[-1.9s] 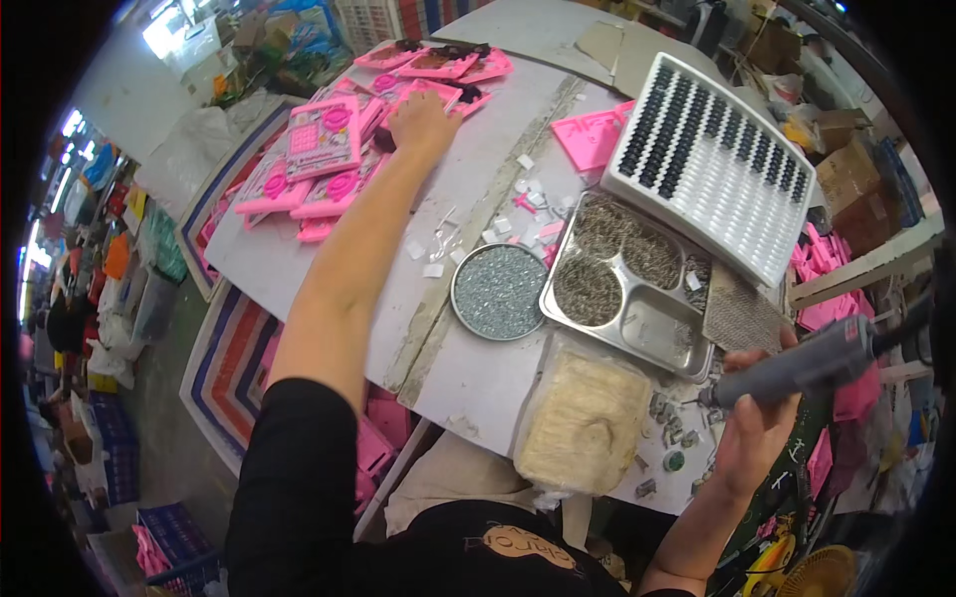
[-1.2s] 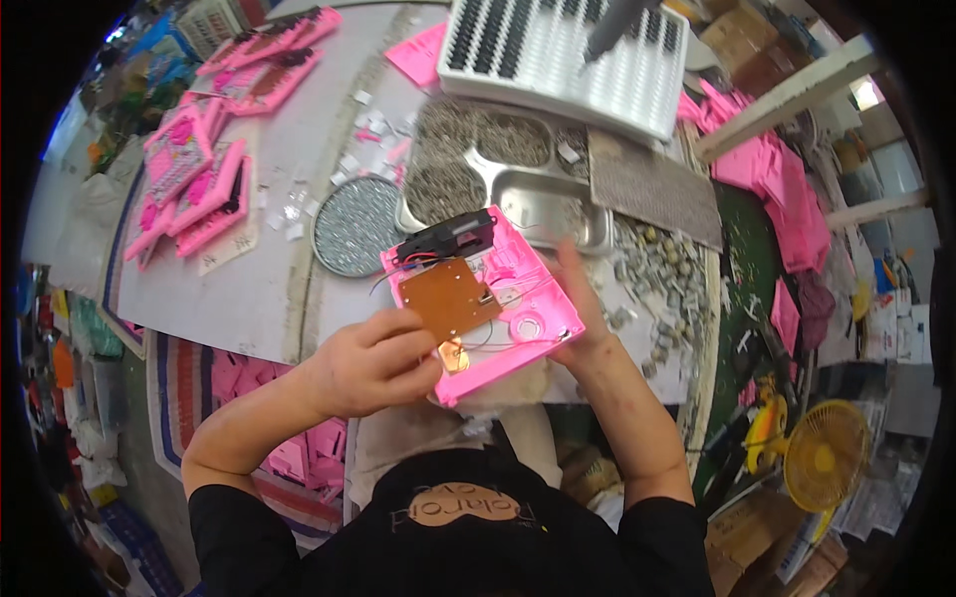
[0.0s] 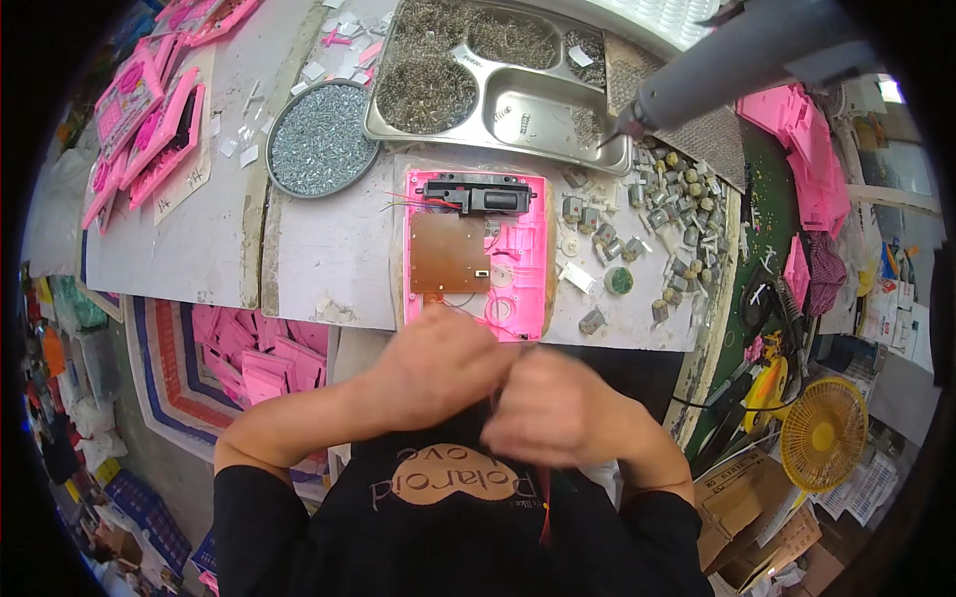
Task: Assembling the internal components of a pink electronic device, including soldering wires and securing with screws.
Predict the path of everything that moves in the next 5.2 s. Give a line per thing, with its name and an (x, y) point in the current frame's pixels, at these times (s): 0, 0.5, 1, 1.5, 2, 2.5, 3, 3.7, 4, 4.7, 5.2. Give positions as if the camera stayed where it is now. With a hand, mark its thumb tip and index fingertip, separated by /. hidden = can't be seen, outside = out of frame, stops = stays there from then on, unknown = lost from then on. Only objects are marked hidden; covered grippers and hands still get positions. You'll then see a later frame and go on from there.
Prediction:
left hand: (484, 385)/(510, 352) (415, 366)/(405, 368) (418, 353)/(415, 336) (417, 358)/(413, 346) (421, 352)/(417, 340) (416, 350)/(419, 335) (412, 355)/(413, 338) (494, 113)/(498, 112) (526, 116)/(527, 110) (488, 308)/(513, 312) (517, 331)/(524, 335)
right hand: (501, 439)/(478, 428) (435, 360)/(430, 328) (450, 365)/(458, 349) outside (778, 6)/(779, 1) (515, 315)/(509, 303) (512, 330)/(503, 306) (609, 207)/(625, 207) (627, 219)/(639, 212) (563, 347)/(565, 310) (563, 353)/(560, 324)

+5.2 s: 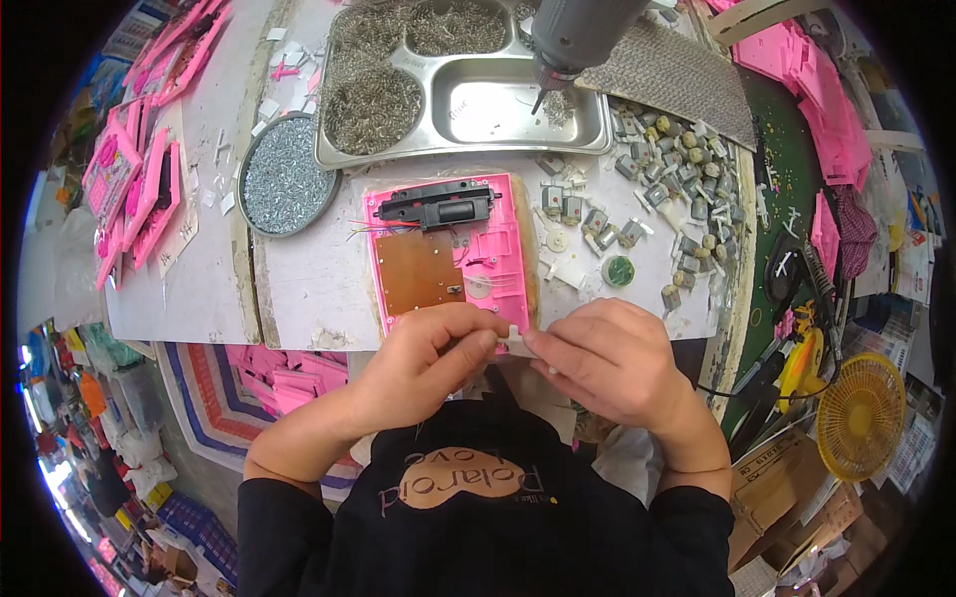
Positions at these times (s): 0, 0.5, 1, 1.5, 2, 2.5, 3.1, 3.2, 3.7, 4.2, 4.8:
white plastic latch piece: (518, 340) (607, 338) (525, 295) (498, 289) stops
small grey solenoid: hidden hidden hidden hidden hidden (654, 202) (639, 321) (645, 333) (668, 320) (665, 326) (629, 267)
left hand: (496, 347)/(509, 346) (488, 289)/(490, 270) (451, 261)/(452, 260) (454, 275)/(463, 271) (465, 295)/(469, 285) (451, 285)/(459, 261) (630, 316)/(607, 306) (641, 320)/(613, 311) (573, 3)/(565, 1) (580, 15)/(568, 12) (540, 308)/(558, 292)
right hand: (551, 363)/(536, 337) (596, 354)/(607, 315) (545, 311)/(546, 286) (516, 306)/(510, 279) (569, 273)/(574, 250) (642, 207)/(653, 190) (646, 332)/(644, 308) (646, 344)/(658, 335) (670, 347)/(662, 284) (662, 349)/(659, 290) (632, 285)/(627, 254)

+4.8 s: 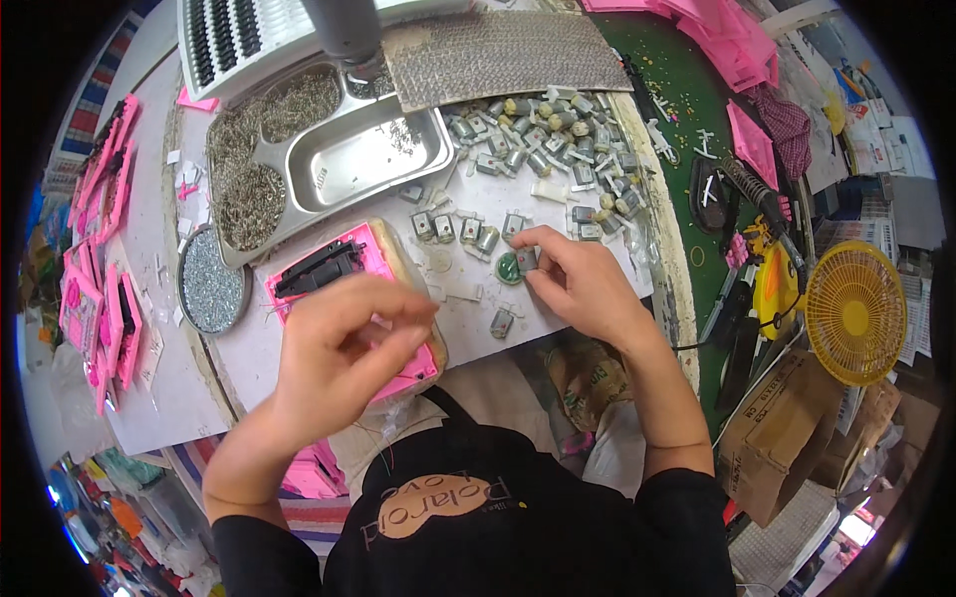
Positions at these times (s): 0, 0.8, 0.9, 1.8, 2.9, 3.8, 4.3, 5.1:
small grey solenoid: (527, 260) (425, 349) (419, 351) (421, 371) hidden (392, 285) (383, 286) hidden
left hand: (411, 332)/(423, 313) (415, 381)/(393, 341) (415, 380)/(391, 342) (409, 382)/(394, 370) (397, 330)/(386, 320) (372, 370)/(369, 346) (341, 342)/(333, 335) (338, 333)/(316, 304)
right hand: (537, 276)/(521, 247) (431, 374)/(413, 325) (427, 374)/(407, 327) (439, 386)/(420, 376) (416, 269)/(409, 233) (405, 296)/(395, 269) (404, 285)/(395, 262) (370, 290)/(358, 283)

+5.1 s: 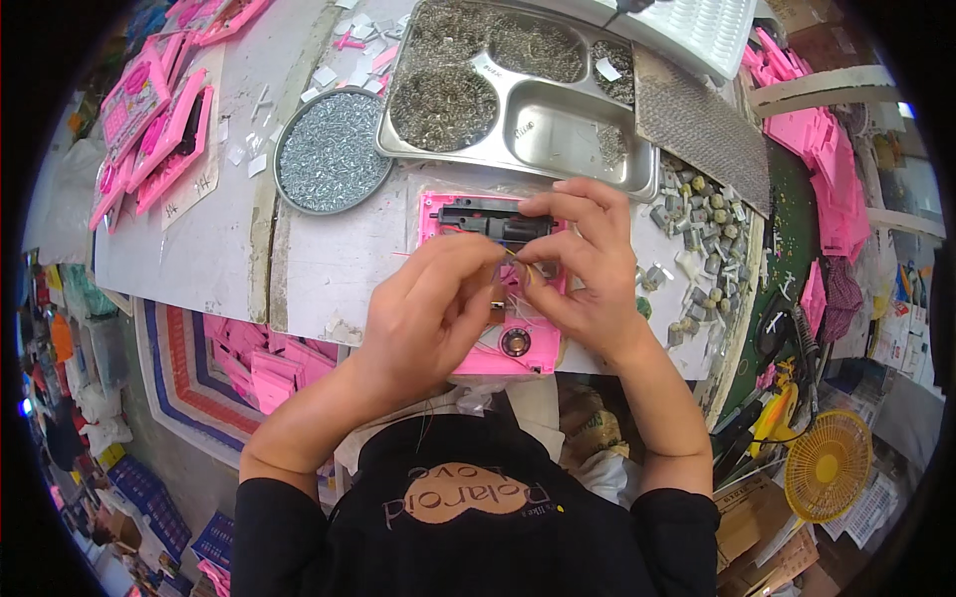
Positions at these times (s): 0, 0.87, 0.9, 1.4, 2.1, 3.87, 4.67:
black soldering iron: (802, 334) (802, 334) (802, 334) (802, 334) (762, 406) (649, 361) (664, 354)
left hand: (483, 292)/(495, 255) (537, 277)/(555, 256) (536, 277)/(552, 257) (522, 276)/(529, 264) (520, 289)/(522, 279) (523, 285)/(523, 275) (521, 272)/(528, 263)
right hand: (528, 265)/(533, 255) (554, 277)/(566, 268) (554, 279)/(566, 269) (755, 340)/(758, 338) (769, 426)/(769, 405) (595, 371)/(621, 352) (610, 364)/(635, 347)

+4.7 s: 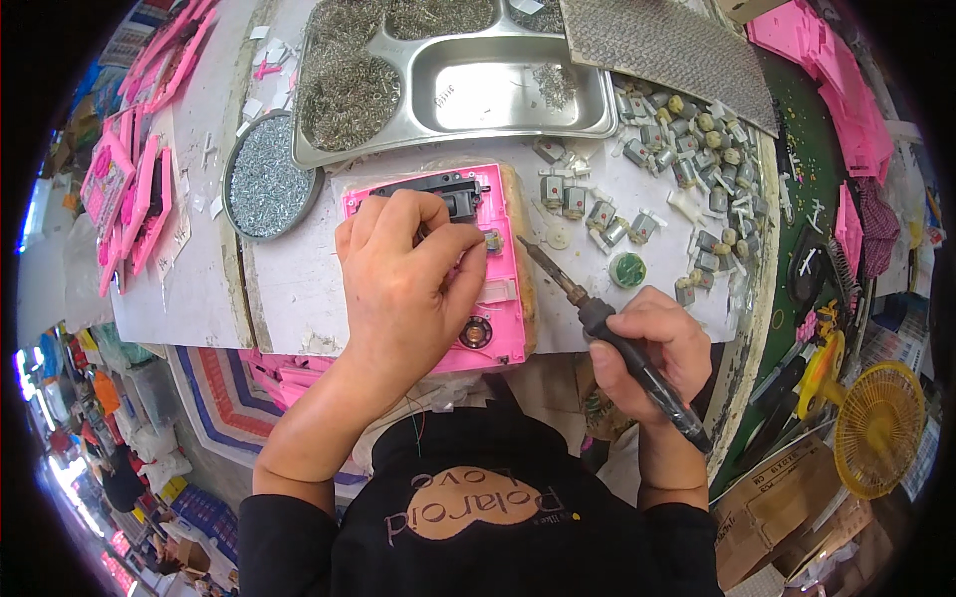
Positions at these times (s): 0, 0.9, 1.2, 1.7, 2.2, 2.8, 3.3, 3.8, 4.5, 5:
black soldering iron: (614, 337) (573, 322) (582, 327) (663, 299) (633, 286) (273, 292) (223, 244) (211, 278) (195, 324) (204, 323)
left hand: (467, 252)/(468, 241) (470, 256)/(471, 246) (476, 256)/(472, 247) (452, 265)/(430, 221) (389, 232)/(382, 221) (430, 251)/(429, 240) (437, 249)/(435, 237) (424, 246)/(418, 245) (424, 253)/(415, 247) unknown
right hand: (588, 343)/(613, 319) (561, 336)/(585, 311) (574, 336)/(600, 314) (693, 294)/(678, 282) (701, 263)/(675, 255) (674, 287)/(649, 222) (454, 242)/(430, 161) (485, 250)/(479, 190) (533, 321)/(548, 298) (529, 316)/(530, 295)

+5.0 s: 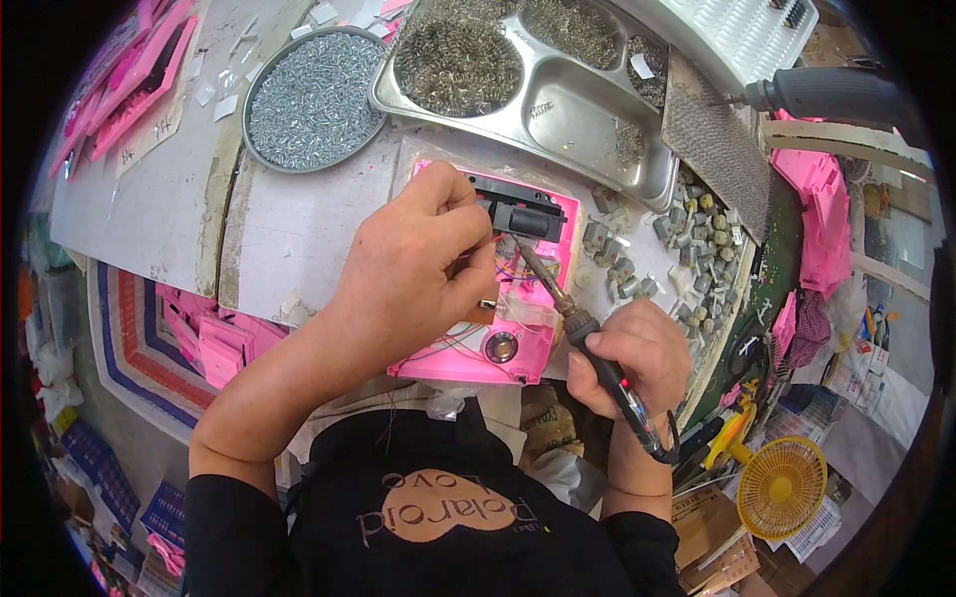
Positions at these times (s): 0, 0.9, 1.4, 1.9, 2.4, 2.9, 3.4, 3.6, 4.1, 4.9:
black soldering iron: (595, 348) (600, 352) (595, 342) (587, 334) (592, 331) (599, 329) (618, 316) (617, 333) (638, 366) (576, 345)
right hand: (564, 345)/(595, 333) (573, 352)/(596, 346) (573, 342)/(597, 333) (565, 332)/(585, 325) (570, 331)/(590, 322) (573, 327)/(599, 315) (588, 318)/(613, 298) (596, 335)/(621, 315) (620, 375)/(649, 359) (557, 339)/(581, 334)

